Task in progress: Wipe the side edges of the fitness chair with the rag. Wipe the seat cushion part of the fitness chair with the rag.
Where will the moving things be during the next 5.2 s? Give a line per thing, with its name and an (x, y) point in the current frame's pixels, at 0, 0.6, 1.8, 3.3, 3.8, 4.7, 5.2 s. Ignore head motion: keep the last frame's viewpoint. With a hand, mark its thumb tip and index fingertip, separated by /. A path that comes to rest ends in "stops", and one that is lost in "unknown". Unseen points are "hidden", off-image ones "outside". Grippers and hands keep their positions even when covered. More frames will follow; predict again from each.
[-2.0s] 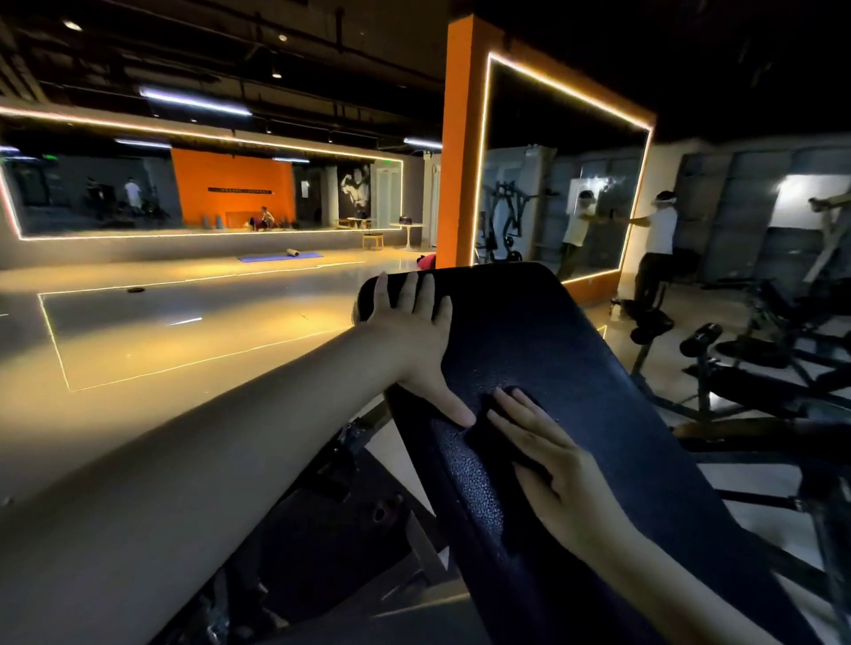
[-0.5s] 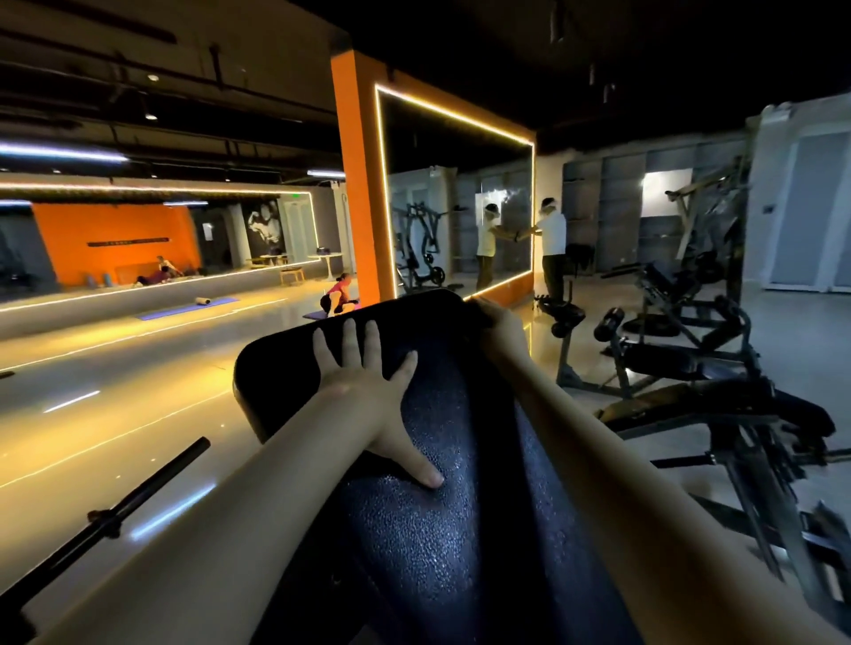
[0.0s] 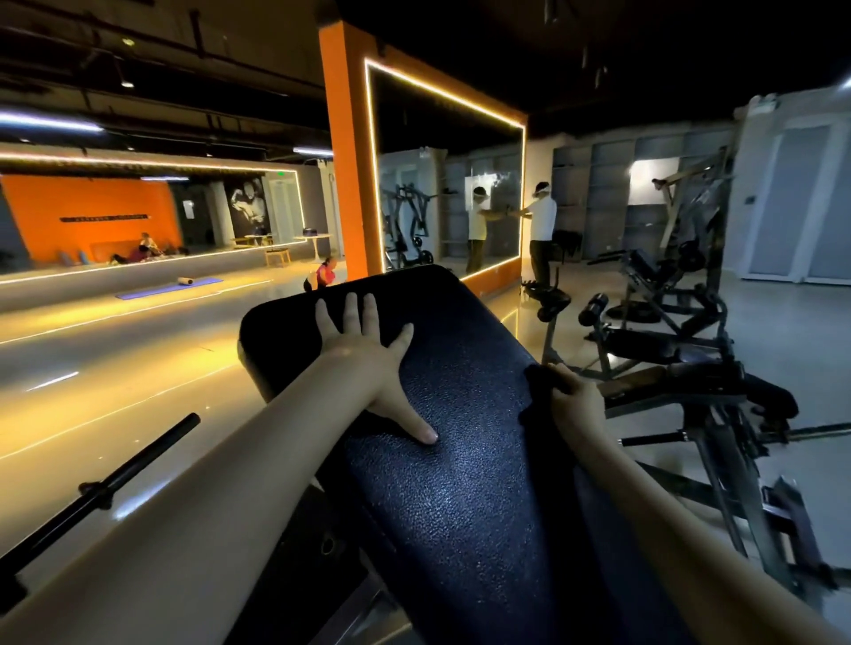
dark maroon rag: (543, 396) (478, 348) hidden hidden outside outside (729, 352)
right hand: (548, 386)/(536, 369) (473, 346)/(464, 320) unknown

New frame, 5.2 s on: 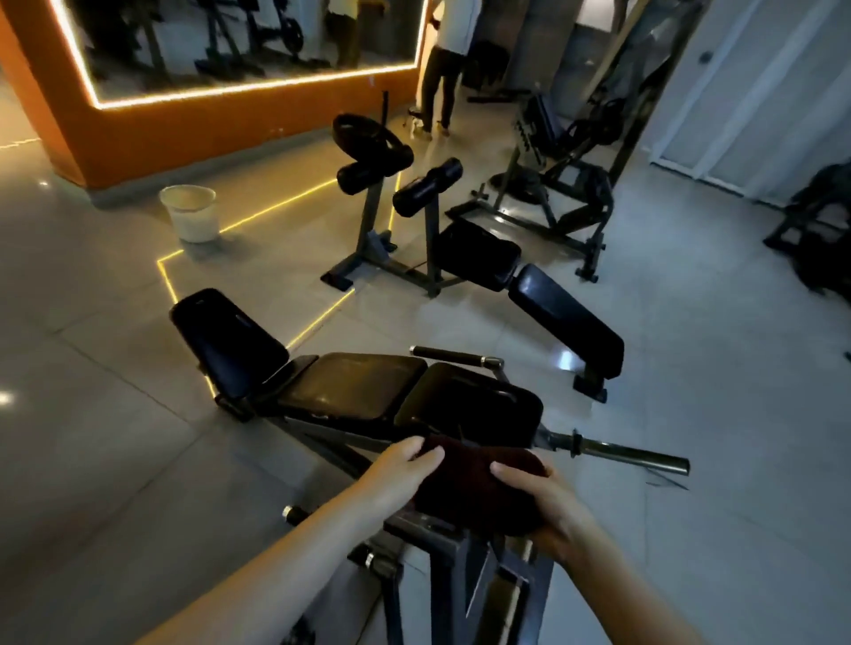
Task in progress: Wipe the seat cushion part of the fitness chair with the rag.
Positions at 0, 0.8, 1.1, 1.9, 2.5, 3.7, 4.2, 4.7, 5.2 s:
dark maroon rag: (476, 485) (484, 412) (493, 410) (510, 393) (485, 384) (494, 395) (459, 372) (470, 384) (493, 397)
left hand: (445, 444)/(441, 445) (426, 418)/(433, 388) (447, 440)/(452, 397) (465, 454)/(448, 396) (464, 456)/(448, 394) (464, 453)/(430, 390) stops
right hand: (484, 476)/(486, 458) (473, 426)/(478, 385) (475, 404)/(473, 386) (496, 388)/(495, 371) (469, 381)/(462, 364) (485, 410)/(468, 396) (445, 383)/(430, 369) (455, 394)/(439, 377) (482, 409)/(462, 397)

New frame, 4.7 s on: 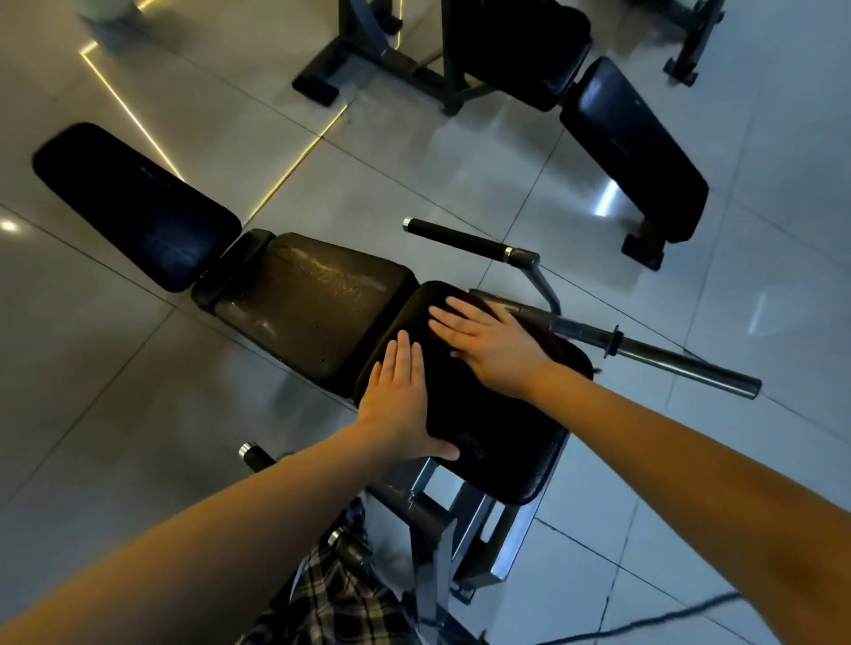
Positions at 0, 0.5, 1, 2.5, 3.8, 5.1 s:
dark maroon rag: (479, 332) (514, 362) (433, 327) (662, 177) (585, 369) (511, 391)
left hand: (454, 448)/(414, 337) (454, 448)/(405, 337) (454, 451)/(370, 350) (661, 58)/(596, 69) (439, 308)/(419, 273) (436, 430)/(437, 340)
right hand: (453, 348)/(429, 316) (493, 384)/(463, 354) (400, 351)/(377, 321) outside/(664, 11) (575, 325)/(584, 336) (480, 407)/(477, 366)

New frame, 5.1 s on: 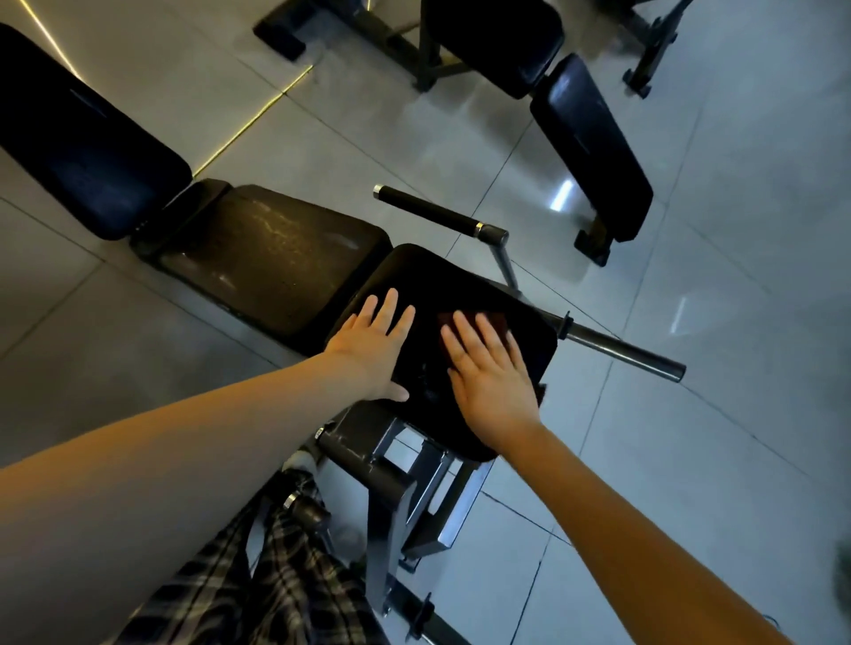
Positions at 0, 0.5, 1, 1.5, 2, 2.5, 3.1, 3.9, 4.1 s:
dark maroon rag: (481, 352) (474, 380) (447, 311) (447, 325) (450, 377) (404, 304) (396, 308) (400, 350) (414, 367)
left hand: (406, 390)/(410, 301) (408, 386)/(390, 290) (404, 391)/(391, 290) (402, 387)/(387, 286) (336, 380)/(343, 288) (340, 373)/(344, 290) (343, 363)/(349, 292) (330, 365)/(334, 274) (326, 369)/(332, 278)
right hand: (451, 367)/(449, 329) (447, 416)/(444, 377) (408, 322)/(408, 282) (402, 329)/(404, 290) (416, 408)/(414, 365) (350, 310)/(353, 271) (344, 306)/(347, 271) (355, 379)/(344, 333) (380, 406)/(362, 358)

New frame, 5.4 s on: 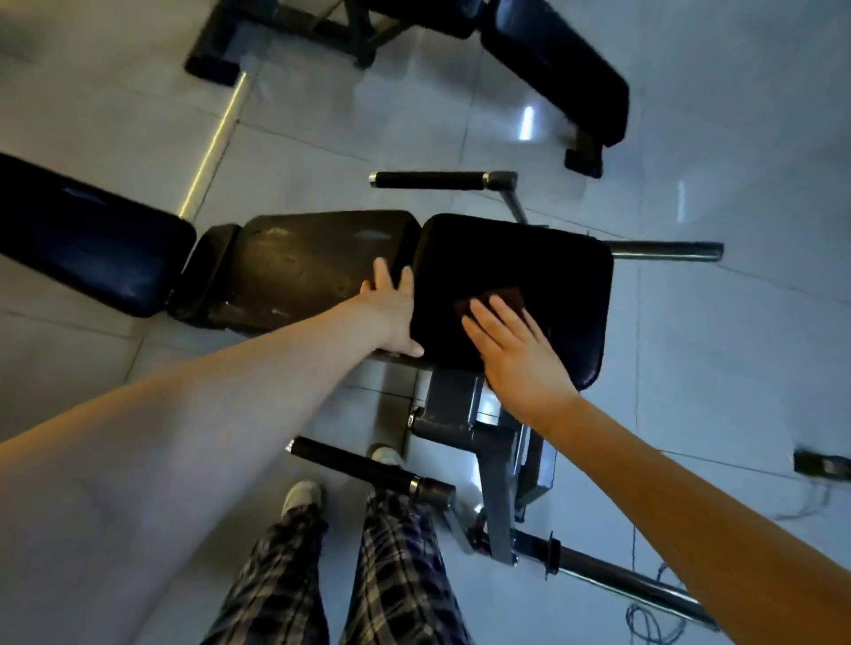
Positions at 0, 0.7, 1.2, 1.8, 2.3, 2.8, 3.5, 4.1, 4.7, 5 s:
dark maroon rag: (499, 326) (508, 237) (551, 394) (481, 368) (473, 364) (548, 379) (535, 379) (547, 373) (529, 377) (426, 346)
left hand: (423, 347)/(404, 257) (435, 364)/(460, 260) (402, 369)/(456, 293) (411, 376)/(443, 306) (412, 376)/(441, 304) (412, 377)/(436, 301) (413, 373)/(429, 298) (419, 372)/(416, 301) (418, 370)/(382, 317) (395, 345)/(381, 316)
right hand: (488, 354)/(468, 307) (482, 233)/(480, 208) (551, 399)/(529, 363) (482, 385)/(454, 367) (472, 381)/(446, 366) (549, 387)/(513, 378) (539, 392)/(499, 375) (559, 383)/(512, 374) (537, 391)/(495, 373) (429, 368)/(399, 350)

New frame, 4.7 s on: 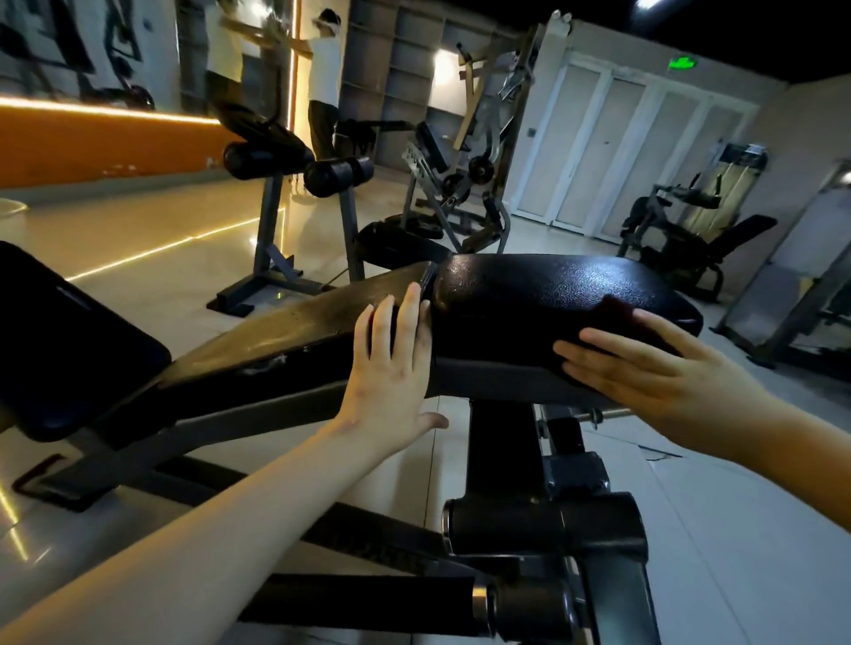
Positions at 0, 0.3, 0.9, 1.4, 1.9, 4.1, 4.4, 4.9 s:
dark maroon rag: (617, 335) (474, 314) (500, 323) (637, 336) (589, 334) (667, 283) (695, 306) (616, 347)
left hand: (452, 417)/(413, 305) (418, 385)/(412, 304) (391, 391)/(393, 300) (392, 406)/(393, 303) (470, 412)/(452, 281) (706, 346)/(667, 276) (686, 296)/(665, 277) (575, 300)/(597, 278)
right hand: (635, 367)/(571, 345) (479, 360)/(438, 329) (508, 362)/(461, 337) (652, 362)/(591, 343) (605, 366)/(548, 346) (674, 290)/(645, 283) (704, 295)/(668, 287) (563, 370)/(618, 314)

